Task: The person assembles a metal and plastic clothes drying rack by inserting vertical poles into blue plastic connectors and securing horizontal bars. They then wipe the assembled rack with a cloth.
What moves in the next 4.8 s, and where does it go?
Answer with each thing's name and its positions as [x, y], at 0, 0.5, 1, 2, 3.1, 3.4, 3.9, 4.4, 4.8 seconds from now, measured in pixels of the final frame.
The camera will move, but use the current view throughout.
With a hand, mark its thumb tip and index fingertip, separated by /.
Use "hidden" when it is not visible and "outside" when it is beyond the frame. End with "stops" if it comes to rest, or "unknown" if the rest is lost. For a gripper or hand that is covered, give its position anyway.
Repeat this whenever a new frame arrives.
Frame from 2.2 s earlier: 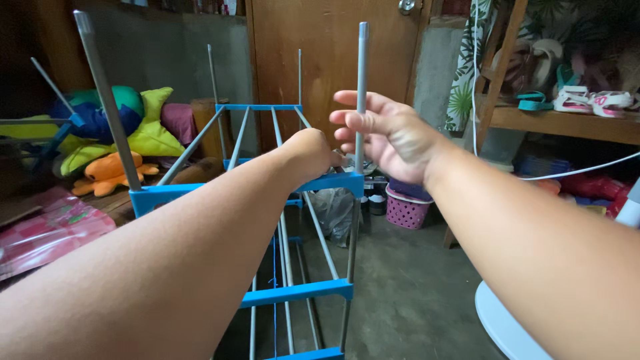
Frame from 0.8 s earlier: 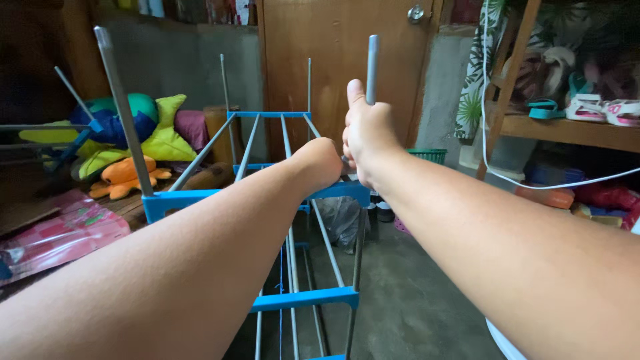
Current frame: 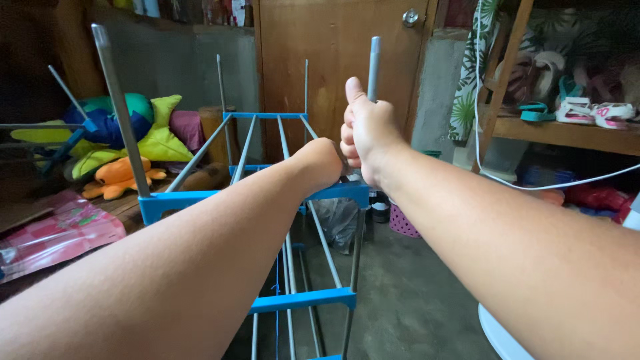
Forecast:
blue and grey drying rack: [287, 238] [285, 238] [271, 238] [356, 210] [353, 238] [356, 236] [355, 227] [334, 231] [338, 224]
grey metal upright pole: [372, 105] [365, 108] [369, 123] [495, 138] hidden hidden hidden hidden hidden
left hand: [337, 174]/[334, 174] [343, 163]/[335, 162] [197, 170]/[211, 143] [438, 200]/[440, 173] [440, 283]/[457, 273] [449, 289]/[494, 289] [420, 266]/[438, 264] [403, 266]/[402, 263] [474, 281]/[471, 274]
right hand: [355, 79]/[362, 122] [345, 92]/[350, 120] [355, 157]/[359, 175] [452, 221]/[446, 208] [521, 243]/[512, 248] [516, 244]/[507, 250] [515, 239]/[507, 245] [507, 233]/[502, 242] [478, 252]/[473, 259]

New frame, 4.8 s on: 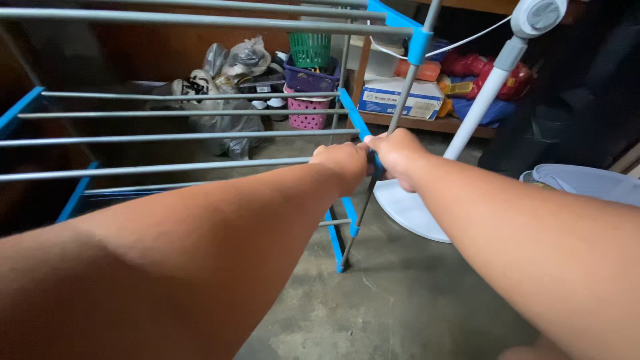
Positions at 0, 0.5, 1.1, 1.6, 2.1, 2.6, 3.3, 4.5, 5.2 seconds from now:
blue and grey drying rack: [205, 135] [201, 137] [191, 142] [214, 147] [195, 143] [214, 143] [231, 164] [228, 152] [237, 154]
left hand: [365, 169]/[363, 162] [367, 166]/[365, 163] [356, 170]/[354, 168] [338, 183]/[349, 170] [135, 178]/[129, 163] outside [39, 189]/[53, 217] outside [7, 208]/[11, 219]
right hand: [369, 137]/[365, 146] [366, 149]/[357, 158] [359, 155]/[352, 162] [379, 155]/[372, 154] [261, 167]/[266, 159] [241, 159]/[257, 168] [115, 226]/[126, 222] [112, 209]/[117, 206] [113, 217]/[129, 216]

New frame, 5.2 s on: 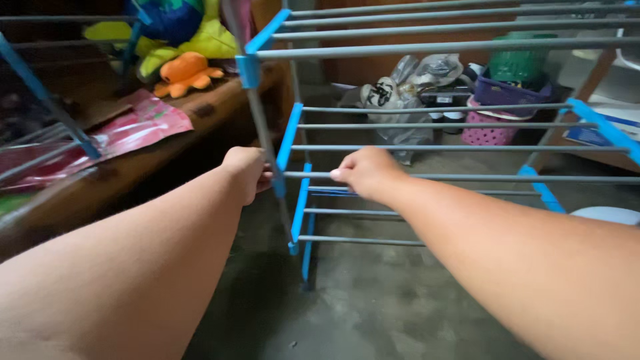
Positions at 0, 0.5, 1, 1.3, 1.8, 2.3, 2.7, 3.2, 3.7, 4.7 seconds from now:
blue and grey drying rack: [440, 148] [441, 149] [436, 149] [432, 150] [433, 150] [430, 145] [425, 161] [400, 152] [403, 154] [406, 169]
left hand: [269, 153]/[270, 161] [293, 140]/[289, 162] [288, 141]/[287, 165] [289, 143]/[284, 168] [285, 145]/[294, 169] [281, 215]/[288, 219] [300, 239]/[295, 224] [257, 203]/[258, 203] [267, 236]/[263, 235] [254, 288]/[258, 277]
right hand: [334, 175]/[341, 179] [334, 179]/[338, 185] [329, 181]/[338, 186] [329, 178]/[330, 183] [326, 180]/[328, 183] [366, 226]/[361, 218] [419, 239]/[415, 232] [395, 237]/[380, 217] [402, 239]/[394, 217] [404, 196]/[408, 196]

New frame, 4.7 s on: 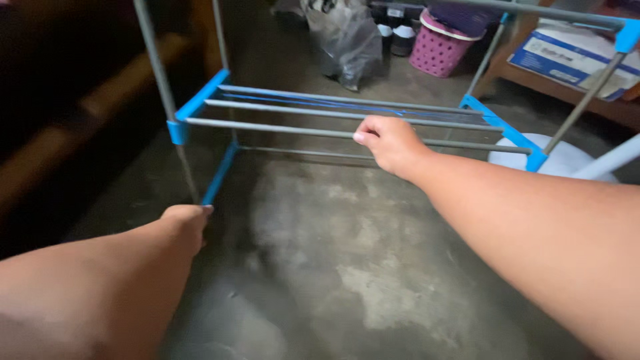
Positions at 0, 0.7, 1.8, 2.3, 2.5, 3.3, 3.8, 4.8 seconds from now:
blue and grey drying rack: [360, 105] [357, 102] [400, 83] [384, 83] stops
left hand: [180, 248]/[186, 234] [190, 233]/[189, 233] [173, 69]/[189, 103] [169, 71]/[183, 111] [172, 73]/[185, 112] [167, 72]/[186, 113] [165, 72]/[180, 105] [163, 72]/[182, 112]
right hand: [356, 138]/[360, 138] [358, 135]/[362, 136] [241, 101]/[239, 97] [182, 123]/[188, 122] [170, 122]/[171, 122] [188, 129]/[193, 130] [170, 128]/[199, 132] [171, 123]/[194, 138]

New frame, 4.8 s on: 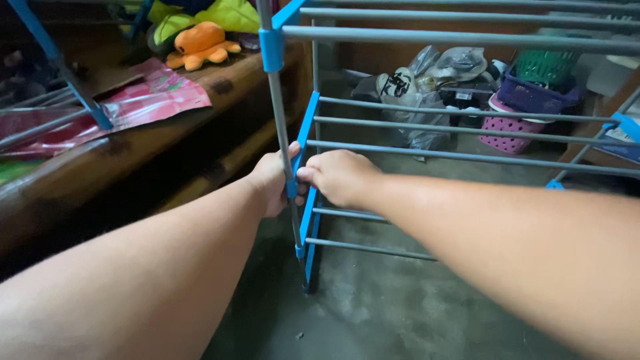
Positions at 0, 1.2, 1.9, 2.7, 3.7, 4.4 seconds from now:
blue and grey drying rack: [455, 155] [451, 140] [450, 135] [447, 145] [441, 149] [434, 150]
left hand: [298, 141]/[305, 167] [302, 119]/[304, 143] [301, 121]/[305, 143] [300, 121]/[304, 145] [300, 121]/[304, 145] [207, 146]/[213, 150]
right hand: [303, 175]/[312, 185] [344, 139]/[355, 153] [341, 146]/[344, 149] [335, 144]/[347, 151] [329, 144]/[345, 158] [419, 170]/[419, 160]

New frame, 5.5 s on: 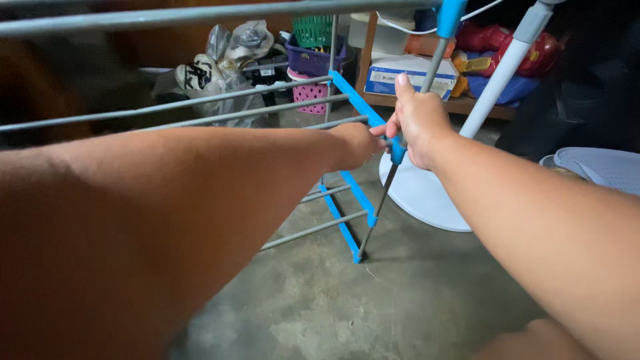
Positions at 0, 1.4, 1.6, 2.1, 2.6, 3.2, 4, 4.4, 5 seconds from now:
blue and grey drying rack: [230, 120] [217, 144] [220, 141] [250, 109] [252, 103] [291, 151] [238, 113] [256, 106] [211, 139]
left hand: [384, 146]/[377, 152] [367, 160]/[365, 156] [374, 156]/[365, 156] [340, 127]/[339, 122] [348, 119]/[339, 127] [353, 133]/[335, 135] [341, 133]/[349, 112] [350, 121]/[344, 126] [373, 148]/[362, 142]
right hand: [406, 74]/[402, 116] [403, 78]/[393, 120] [398, 80]/[391, 120] [394, 113]/[377, 106] [389, 122]/[379, 131] [389, 129]/[380, 135] [386, 125]/[378, 133] [385, 126]/[380, 134] [385, 124]/[379, 128]

